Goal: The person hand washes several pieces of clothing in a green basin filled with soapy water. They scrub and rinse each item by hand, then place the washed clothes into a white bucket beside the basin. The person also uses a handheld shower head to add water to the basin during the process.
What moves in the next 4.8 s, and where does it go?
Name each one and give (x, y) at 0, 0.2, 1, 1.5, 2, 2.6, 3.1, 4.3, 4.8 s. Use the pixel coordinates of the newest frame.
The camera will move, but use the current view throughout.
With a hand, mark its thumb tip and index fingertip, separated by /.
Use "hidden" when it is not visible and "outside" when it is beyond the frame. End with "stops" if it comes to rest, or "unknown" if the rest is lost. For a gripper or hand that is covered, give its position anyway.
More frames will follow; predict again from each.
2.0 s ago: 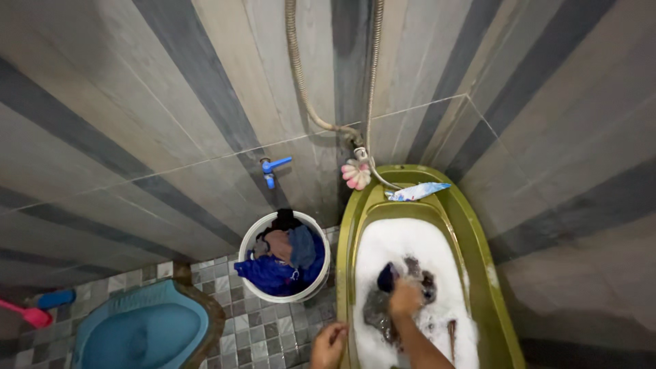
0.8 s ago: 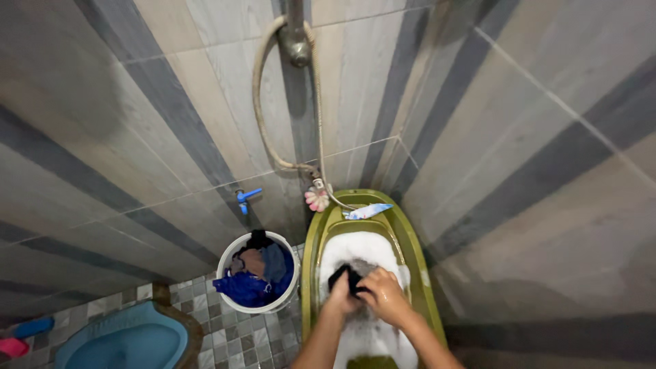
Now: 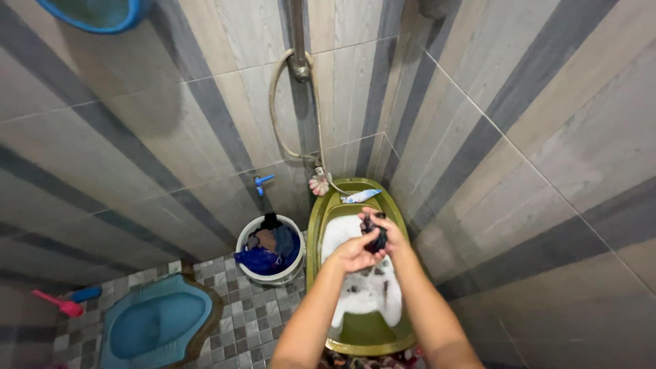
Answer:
small dark garment: (374, 236) (375, 235) (350, 253) (273, 241) hidden hidden hidden hidden hidden
blue and white detergent packet: (360, 196) (360, 196) (360, 196) (360, 196) (360, 196) (360, 196) (360, 196) (358, 194) (365, 208)
red scrub brush: (385, 290) (385, 290) (385, 290) (385, 290) (385, 290) (385, 290) (385, 290) (378, 269) (369, 224)
left hand: (375, 228)/(386, 241) (386, 242)/(384, 248) (356, 267)/(346, 267) (252, 268)/(252, 277) (255, 252)/(253, 262) (308, 263)/(298, 274) (310, 262)/(306, 267) (359, 206)/(351, 202) (367, 224)/(360, 218)
right hand: (373, 214)/(364, 206) (370, 209)/(367, 215) (342, 250)/(343, 253) (269, 251)/(268, 230) (321, 283)/(327, 280) (371, 329)/(374, 330) (379, 309)/(395, 306) (379, 264)/(376, 263) (381, 218)/(372, 211)

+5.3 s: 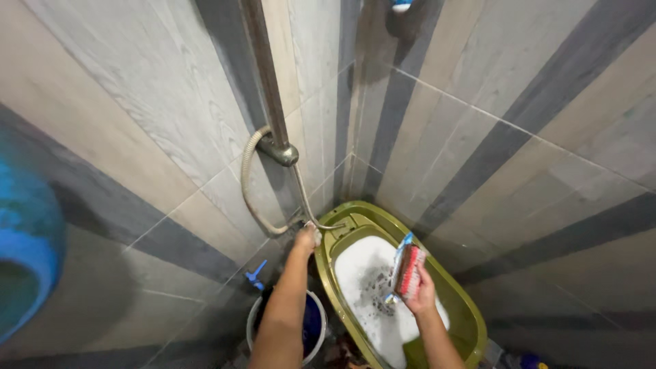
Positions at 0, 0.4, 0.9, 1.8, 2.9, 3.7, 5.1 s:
blue and white detergent packet: (399, 264) (409, 291) (398, 282) (417, 296) (435, 247) (433, 236) (429, 251)
red scrub brush: (410, 271) (417, 292) (405, 283) (425, 295) (447, 265) (437, 265) (437, 287)
metal shower hose: (302, 195) (302, 195) (302, 195) (289, 207) (346, 272) (349, 275) (333, 279)
left hand: (318, 222)/(315, 229) (312, 223)/(308, 227) (316, 234)/(311, 233) (346, 256)/(343, 255) (439, 317)/(431, 307) (450, 334)/(438, 332) (424, 308)/(411, 310)
right hand: (420, 256)/(406, 251) (424, 277)/(412, 273) (412, 270)/(400, 267) (434, 284)/(426, 278) (453, 259)/(446, 257) (438, 257)/(436, 255) (441, 283)/(436, 277)

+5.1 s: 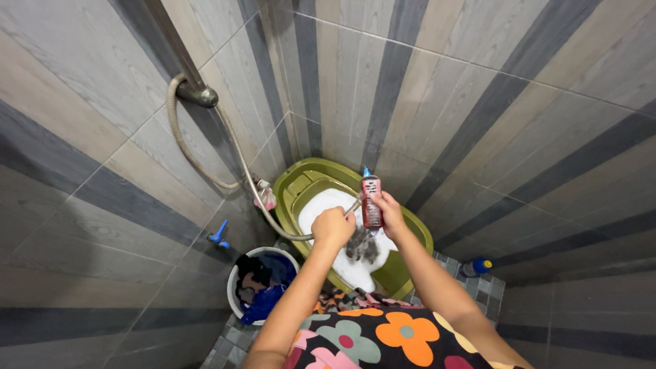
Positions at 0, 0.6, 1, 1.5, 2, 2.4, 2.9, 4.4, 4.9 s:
blue and white detergent packet: (366, 175) (364, 179) (367, 178) (364, 181) (368, 185) (366, 181) (373, 168) (399, 159) (403, 155)
red scrub brush: (372, 202) (371, 208) (373, 206) (371, 208) (371, 208) (369, 203) (373, 190) (407, 166) (404, 181)
metal shower hose: (254, 192) (255, 191) (256, 188) (256, 184) (255, 185) (254, 187) (255, 190) (263, 167) (252, 157)
left hand: (352, 214)/(344, 219) (355, 225)/(348, 229) (355, 224)/(346, 226) (357, 211)/(349, 215) (354, 210)/(345, 216) (354, 215)/(344, 220) (355, 222)/(345, 227) (367, 196)/(360, 201) (374, 186)/(365, 192)
right hand: (373, 196)/(370, 194) (372, 202)/(370, 199) (374, 200)/(372, 199) (368, 204)/(369, 201) (366, 210)/(371, 201) (364, 205)/(371, 195) (379, 178)/(373, 183) (417, 157)/(405, 156) (402, 175)/(405, 174)

